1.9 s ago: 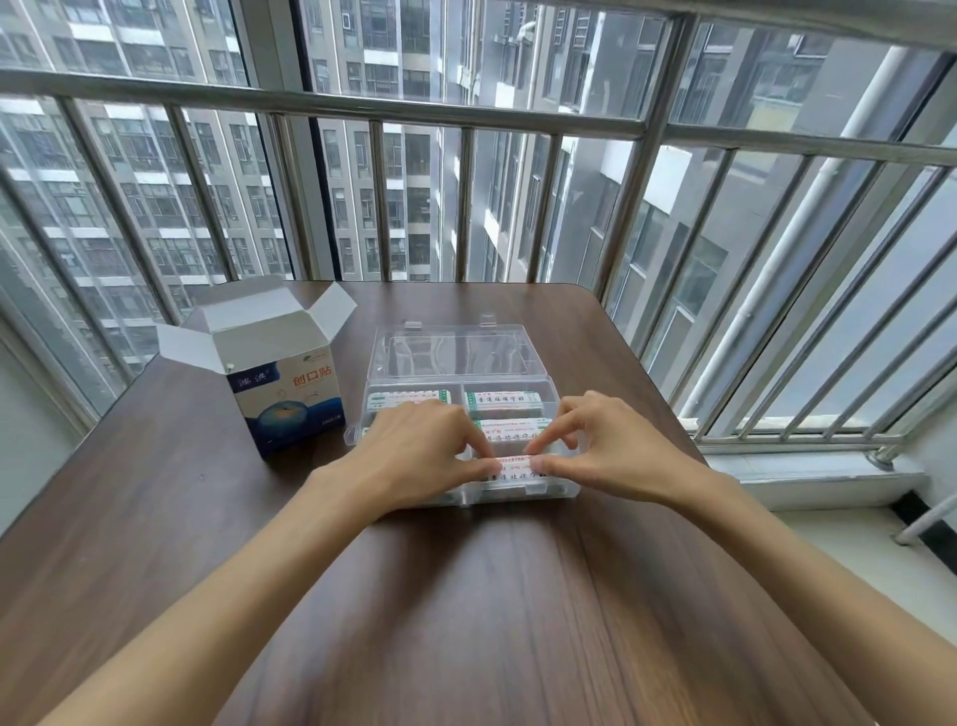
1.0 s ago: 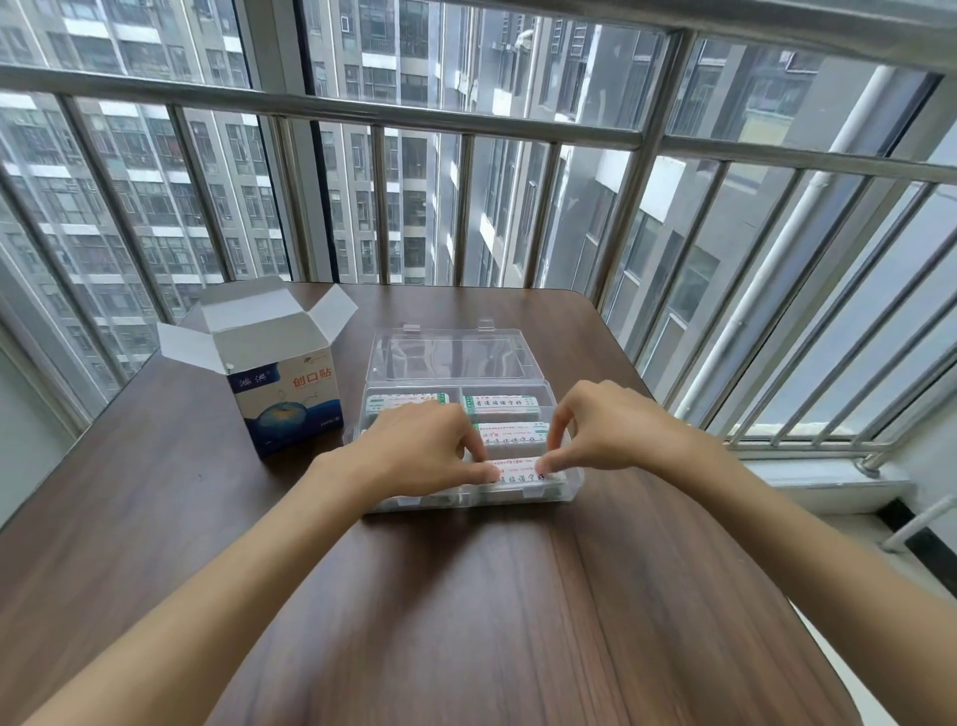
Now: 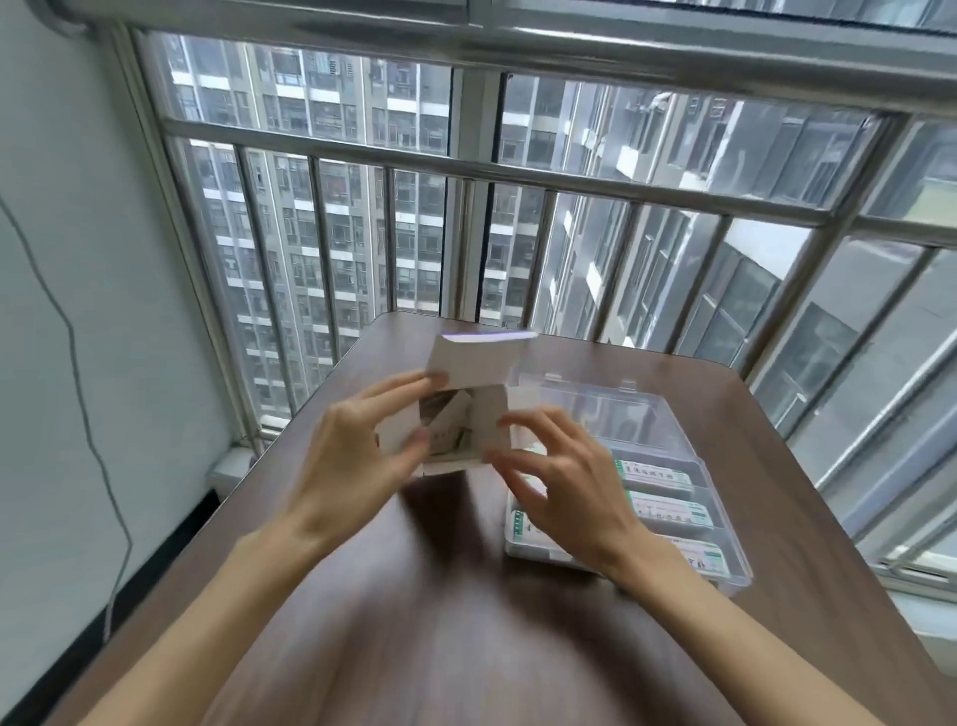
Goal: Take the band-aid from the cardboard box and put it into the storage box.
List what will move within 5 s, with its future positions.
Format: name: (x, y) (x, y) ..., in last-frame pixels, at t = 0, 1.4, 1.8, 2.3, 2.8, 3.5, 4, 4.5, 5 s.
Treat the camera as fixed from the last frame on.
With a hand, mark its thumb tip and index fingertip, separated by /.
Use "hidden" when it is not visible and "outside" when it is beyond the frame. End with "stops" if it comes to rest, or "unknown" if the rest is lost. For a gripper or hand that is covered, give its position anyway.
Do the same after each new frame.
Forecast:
blue and white cardboard band-aid box: (461, 422) (438, 412) (443, 409) (425, 435) (403, 446) stops
bunch of wrapped band-aids: hidden hidden (426, 413) (451, 354) (494, 339) (540, 411) (502, 416) (498, 469) (499, 452)
white and green wrapped band-aid: hidden hidden hidden hidden hidden hidden (553, 491) (551, 532) (547, 535)
left hand: (427, 425)/(445, 365) (405, 419)/(409, 357) (406, 390)/(404, 343) (382, 386)/(387, 351) (411, 265)/(424, 267) (541, 403)/(559, 392) (499, 399)/(521, 383) (500, 451)/(522, 433) (497, 432)/(524, 417)
right hand: (500, 455)/(491, 456) (432, 420)/(414, 412) (441, 405)/(434, 403) (466, 339)/(458, 338) (510, 316)/(496, 334) (561, 420)/(568, 405) (595, 486)/(588, 481) (589, 546)/(565, 547) (549, 514)/(544, 513)

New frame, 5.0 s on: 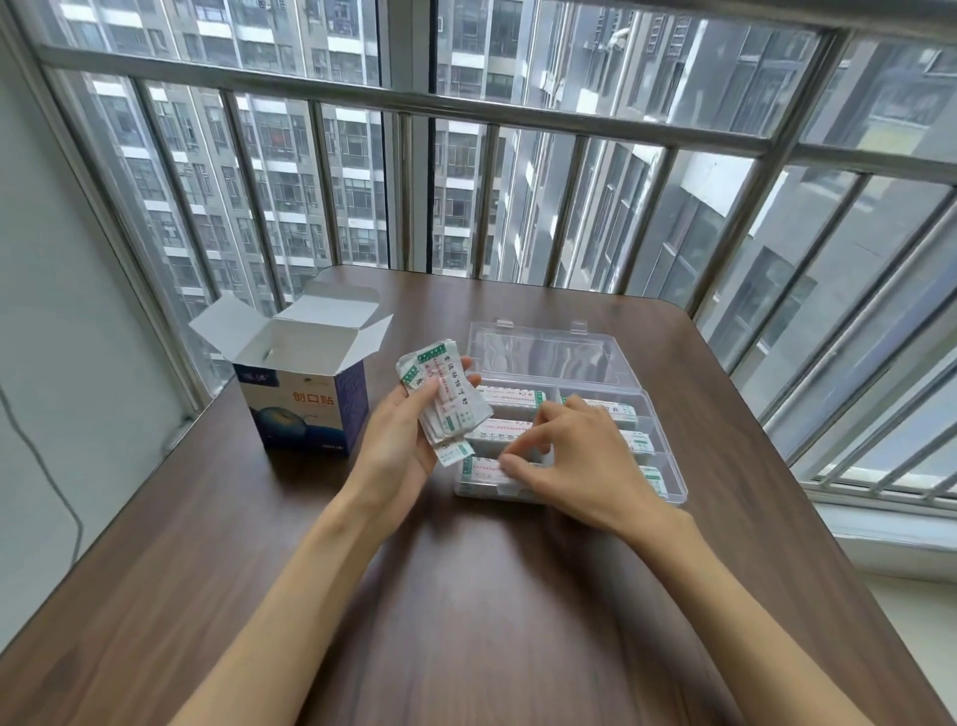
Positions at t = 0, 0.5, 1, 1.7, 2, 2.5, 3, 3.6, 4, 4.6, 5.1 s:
bunch of wrapped band-aids: (443, 397) (448, 411) (454, 412) (428, 401) (433, 405) (431, 403) (444, 414) (446, 427) (420, 419) stops
white and green wrapped band-aid: hidden (485, 393) (503, 403) (492, 471) (503, 471) (503, 471) (503, 471) (503, 471) (503, 471) hidden hidden
white and green wrapped band-aid: hidden hidden hidden hidden (473, 407) (481, 409) (507, 402) (521, 427) (529, 435) (498, 464) (503, 470)
left hand: (440, 377)/(467, 359) (462, 397)/(483, 375) (472, 401)/(480, 386) (437, 392)/(441, 373) (469, 404)/(472, 381) (459, 403)/(469, 388) (462, 407)/(472, 391) (460, 406)/(476, 407) (424, 396)/(440, 382) (423, 396)/(437, 382) (427, 398)/(444, 390)
right hand: (496, 453)/(492, 454) (483, 390)/(495, 391) (503, 398)/(507, 395) (494, 467)/(498, 451) (469, 389)/(481, 392) (478, 396)/(481, 405) (505, 389)/(502, 392) (514, 412)/(510, 419) (528, 429)/(514, 417) (487, 450)/(485, 447) (516, 455)/(526, 449)

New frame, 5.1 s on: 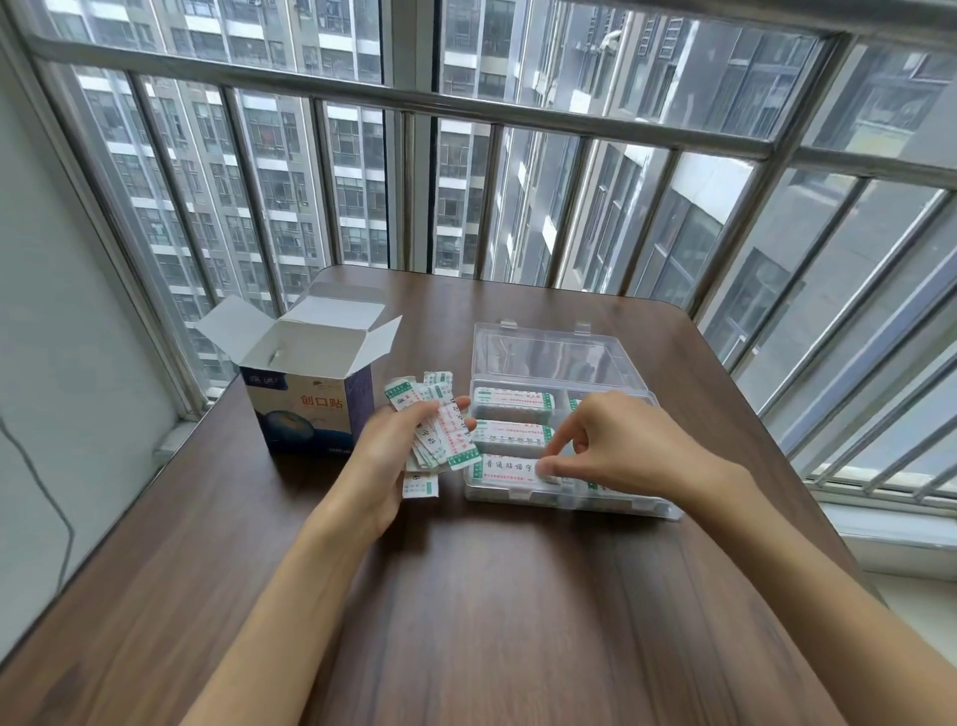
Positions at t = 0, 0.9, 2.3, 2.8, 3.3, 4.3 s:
bunch of wrapped band-aids: (432, 428) (550, 417) (560, 380) (425, 375) (427, 387) (517, 400)
white and green wrapped band-aid: hidden (599, 385) (603, 364) (511, 399) (503, 429) hidden
left hand: (436, 401)/(453, 392) (553, 381)/(591, 392) (583, 371)/(589, 369) (439, 366)/(428, 348) (450, 374)/(449, 366) (528, 382)/(545, 387)
right hand: (528, 458)/(537, 452) (591, 387)/(588, 403) (598, 371)/(605, 365) (521, 405)/(510, 405) (508, 416)/(494, 403) (539, 376)/(557, 375)

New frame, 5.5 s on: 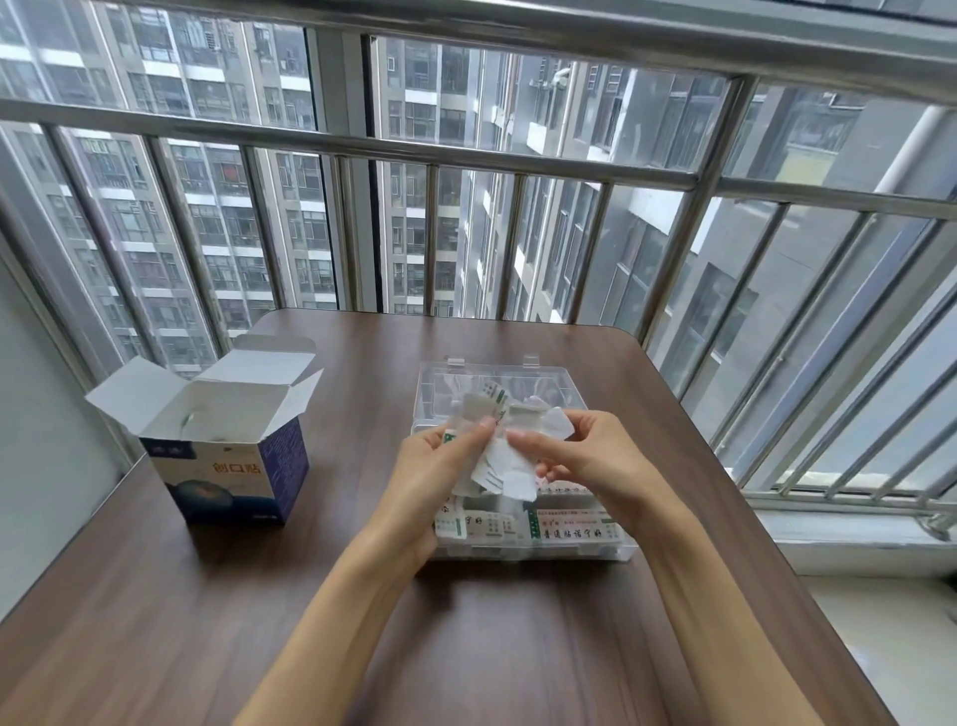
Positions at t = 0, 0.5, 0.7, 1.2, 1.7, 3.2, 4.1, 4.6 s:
bunch of wrapped band-aids: (478, 442) (488, 457) (488, 462) (518, 381) (520, 371) (523, 414) (498, 444) (497, 462)
white and green wrapped band-aid: (526, 442) (560, 440) (569, 463) (578, 424) (574, 396) (556, 444) stops
white and green wrapped band-aid: hidden hidden hidden hidden hidden hidden (563, 418) (576, 450)
left hand: (497, 425)/(509, 436) (497, 394)/(548, 433) (553, 421)/(556, 437) (548, 401)/(539, 383) (546, 372)/(549, 393) (530, 436)/(527, 432) (527, 413)/(548, 421) (555, 464)/(552, 473)
right hand: (506, 439)/(509, 440) (560, 460)/(562, 445) (579, 485)/(576, 470) (596, 395)/(570, 378) (561, 417)/(556, 375) (589, 434)/(591, 428) (562, 413)/(554, 401) (584, 438)/(567, 410)

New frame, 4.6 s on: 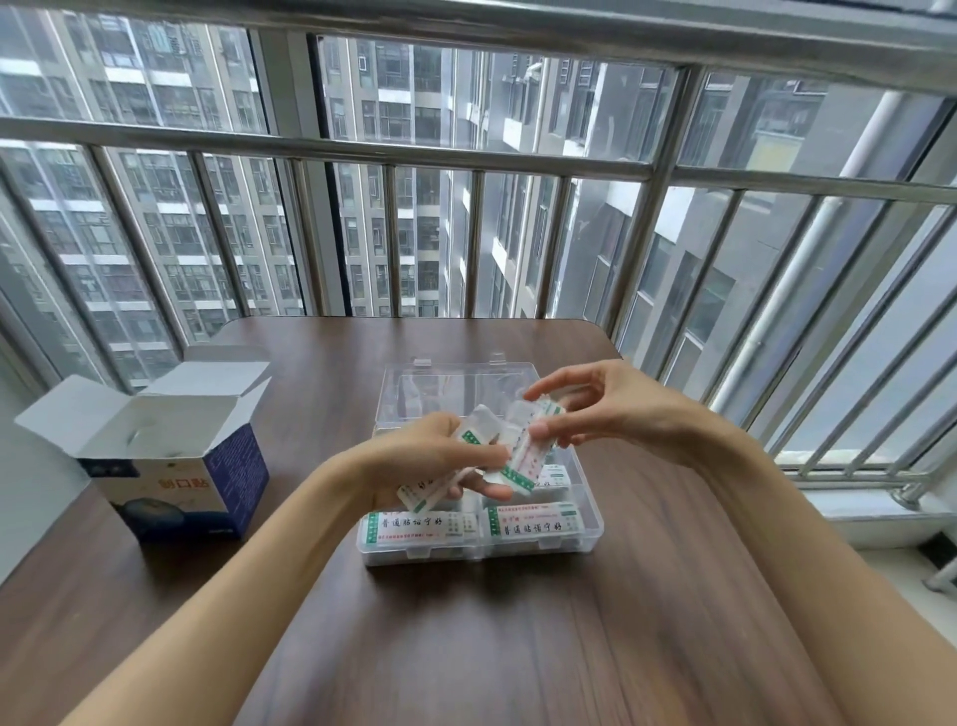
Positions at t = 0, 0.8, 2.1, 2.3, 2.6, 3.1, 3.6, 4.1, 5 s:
bunch of wrapped band-aids: (453, 461) (453, 457) (447, 462) (462, 429) (457, 425) (478, 370) (477, 378) (421, 426) (422, 479)
white and green wrapped band-aid: (529, 445) (502, 419) (540, 358) (481, 444) hidden hidden hidden hidden hidden
left hand: (511, 460)/(509, 469) (497, 403)/(503, 436) (452, 373)/(475, 433) (442, 365)/(510, 402) (454, 366)/(481, 364) (457, 344)/(465, 347) (451, 361)/(465, 373) (398, 423)/(401, 413) (399, 476)/(398, 466)
right hand: (535, 433)/(520, 405) (517, 443)/(505, 431) (543, 359)/(545, 355) (462, 463)/(466, 451) (501, 414)/(494, 407) (500, 367)/(484, 349) (493, 381)/(470, 365) (443, 421)/(427, 400) (452, 440)/(461, 440)

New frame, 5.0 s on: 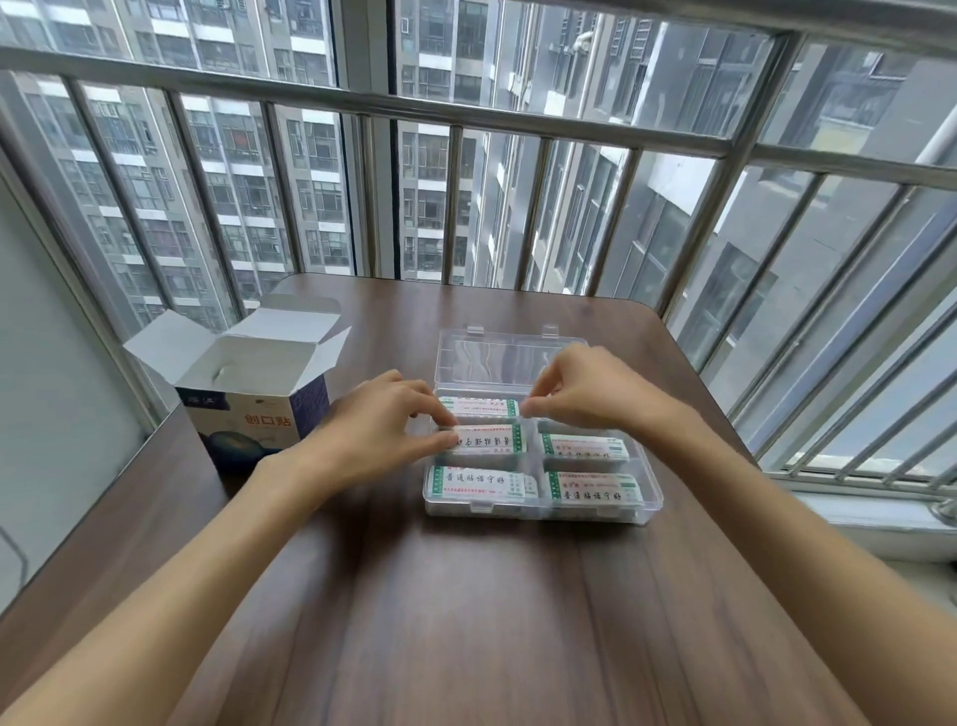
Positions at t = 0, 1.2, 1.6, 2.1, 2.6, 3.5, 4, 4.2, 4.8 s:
blue and white cardboard band-aid box: (254, 404) (254, 404) (254, 404) (254, 404) (254, 404) (254, 404) (254, 404) (254, 404) (311, 415)
left hand: (463, 435)/(459, 425) (463, 469)/(448, 467) (465, 471)/(446, 465) (461, 471)/(449, 465) (459, 484)/(458, 476) (476, 481)/(467, 466) (467, 475)/(464, 468) (399, 386)/(384, 412) (289, 418)/(254, 351)
right hand: (516, 405)/(523, 406) (504, 468)/(531, 471) (517, 473)/(540, 479) (520, 468)/(548, 482) (506, 479)/(533, 492) (532, 478)/(544, 489) (520, 458)/(542, 478) (456, 391)/(435, 321) (366, 460)/(337, 416)

